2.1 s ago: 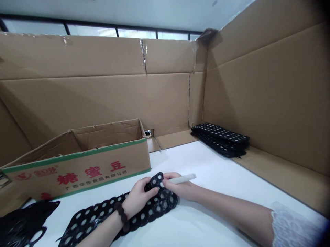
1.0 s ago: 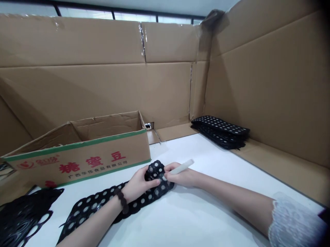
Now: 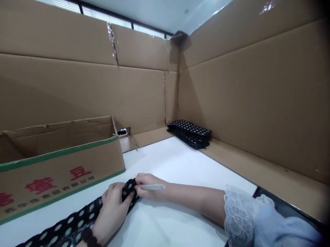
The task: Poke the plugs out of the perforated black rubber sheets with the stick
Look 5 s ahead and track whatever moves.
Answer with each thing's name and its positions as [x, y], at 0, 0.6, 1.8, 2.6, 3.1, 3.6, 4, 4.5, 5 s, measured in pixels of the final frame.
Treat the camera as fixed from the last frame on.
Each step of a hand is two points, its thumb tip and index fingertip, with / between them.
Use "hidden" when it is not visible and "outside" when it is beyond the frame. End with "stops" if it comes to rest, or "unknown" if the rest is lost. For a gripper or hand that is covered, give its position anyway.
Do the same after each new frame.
perforated black rubber sheet: [82, 220] [66, 232] [71, 228] [78, 227] [81, 224] [82, 224] [84, 223] [85, 222] [87, 220]
white stick: [152, 187] [156, 175] [148, 189] [159, 172] [161, 174] [160, 175] [159, 177] [154, 185] [156, 186]
left hand: [133, 190]/[132, 188] [132, 192]/[132, 188] [133, 191]/[135, 189] [128, 182]/[130, 179] [132, 182]/[135, 186] [132, 183]/[134, 191] [131, 186]/[132, 192] [134, 187]/[136, 193] [132, 183]/[132, 187]
right hand: [138, 189]/[142, 191] [142, 188]/[147, 190] [136, 188]/[139, 190] [142, 182]/[147, 186] [139, 177]/[146, 183] [139, 178]/[145, 185] [138, 181]/[144, 188] [137, 179]/[142, 184] [138, 180]/[146, 186]

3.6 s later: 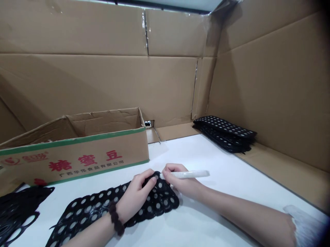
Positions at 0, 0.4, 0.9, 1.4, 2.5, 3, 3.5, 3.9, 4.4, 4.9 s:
white stick: [188, 174] [186, 176] [178, 183] [182, 184] [188, 172] [196, 173] [192, 177] [193, 176] [186, 184] [183, 178]
left hand: [158, 176]/[158, 184] [156, 179]/[156, 184] [159, 180]/[160, 186] [157, 176]/[157, 180] [162, 184]/[159, 178] [162, 180]/[163, 179] [160, 181]/[159, 184] [160, 180]/[160, 181] [160, 181]/[162, 179] [157, 178]/[157, 172]
right hand: [165, 172]/[170, 181] [163, 175]/[169, 183] [162, 173]/[166, 179] [163, 174]/[170, 182] [166, 169]/[173, 182] [169, 169]/[175, 183] [168, 173]/[180, 182] [168, 175]/[181, 181] [164, 176]/[173, 184] [165, 171]/[171, 181]

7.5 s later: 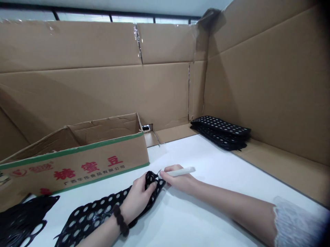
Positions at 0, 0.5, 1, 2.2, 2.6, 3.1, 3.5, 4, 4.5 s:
perforated black rubber sheet: [111, 206] [112, 204] [110, 205] [109, 207] [109, 208] [119, 206] [134, 217] [142, 217] [192, 194]
white stick: [178, 172] [183, 173] [182, 171] [183, 180] [177, 182] [188, 156] [185, 152] [182, 155] [182, 155]
left hand: [157, 182]/[158, 182] [162, 185]/[162, 188] [159, 183]/[157, 187] [159, 184]/[157, 188] [158, 181]/[155, 186] [158, 177]/[156, 175] [150, 173]/[150, 181] [139, 174]/[135, 182] [148, 197]/[146, 185]
right hand: [161, 172]/[166, 182] [162, 175]/[167, 186] [163, 176]/[166, 185] [162, 179]/[170, 190] [160, 173]/[165, 180] [182, 149]/[181, 149] [186, 148]/[181, 146] [169, 203]/[167, 188] [208, 166]/[209, 164]

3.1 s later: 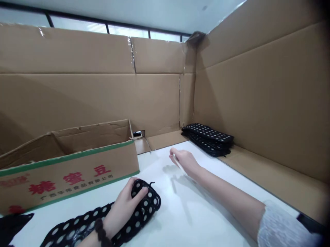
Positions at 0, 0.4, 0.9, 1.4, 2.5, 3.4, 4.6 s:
perforated black rubber sheet: [103, 221] [120, 232] [127, 231] [180, 203] [177, 202] stops
left hand: [147, 187]/[145, 184] [139, 183]/[139, 192] [128, 184]/[123, 193] [135, 209]/[135, 196] [140, 200]/[137, 209] [139, 196]/[142, 200] [141, 199]/[141, 203]
right hand: [172, 157]/[171, 157] [176, 156]/[172, 154] [157, 214]/[156, 199] [196, 174]/[197, 172] [141, 176]/[145, 185] [150, 166]/[147, 167] [158, 157]/[156, 164]

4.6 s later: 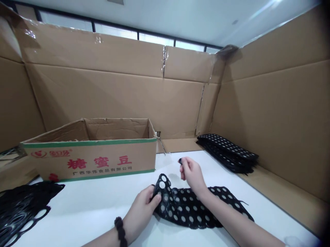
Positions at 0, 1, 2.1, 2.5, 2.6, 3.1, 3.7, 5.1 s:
perforated black rubber sheet: [201, 207] [202, 202] [203, 201] [202, 200] [203, 200] [202, 200] [200, 201] [192, 204]
left hand: [163, 194]/[161, 198] [163, 191]/[163, 191] [165, 191]/[158, 198] [162, 188]/[162, 196] [162, 189]/[162, 194] [160, 196]/[155, 201] [161, 196]/[162, 198] [152, 178]/[153, 188]
right hand: [181, 158]/[177, 164] [161, 188]/[159, 189] [164, 190]/[157, 184] [164, 189]/[157, 183] [163, 187]/[157, 183] [162, 187]/[156, 191] [164, 178]/[163, 187] [159, 182]/[148, 179]

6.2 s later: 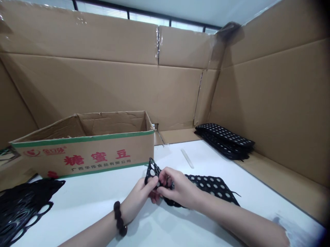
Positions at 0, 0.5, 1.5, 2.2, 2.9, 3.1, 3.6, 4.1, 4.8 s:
perforated black rubber sheet: [196, 189] [195, 189] [191, 188] [193, 187] [191, 187] [190, 188] [189, 186] [187, 187] [187, 189]
left hand: [159, 178]/[160, 190] [158, 182]/[163, 193] [153, 172]/[151, 186] [158, 179]/[158, 193] [157, 177]/[154, 195] [155, 176]/[152, 193] [153, 174]/[151, 191] [152, 174]/[149, 190] [152, 173]/[151, 188]
right hand: [161, 189]/[162, 184] [168, 192]/[165, 190] [165, 199]/[167, 205] [159, 189]/[163, 188] [159, 195]/[163, 196] [157, 197]/[160, 198] [158, 200]/[163, 209] [159, 201]/[161, 203] [159, 195]/[156, 189]

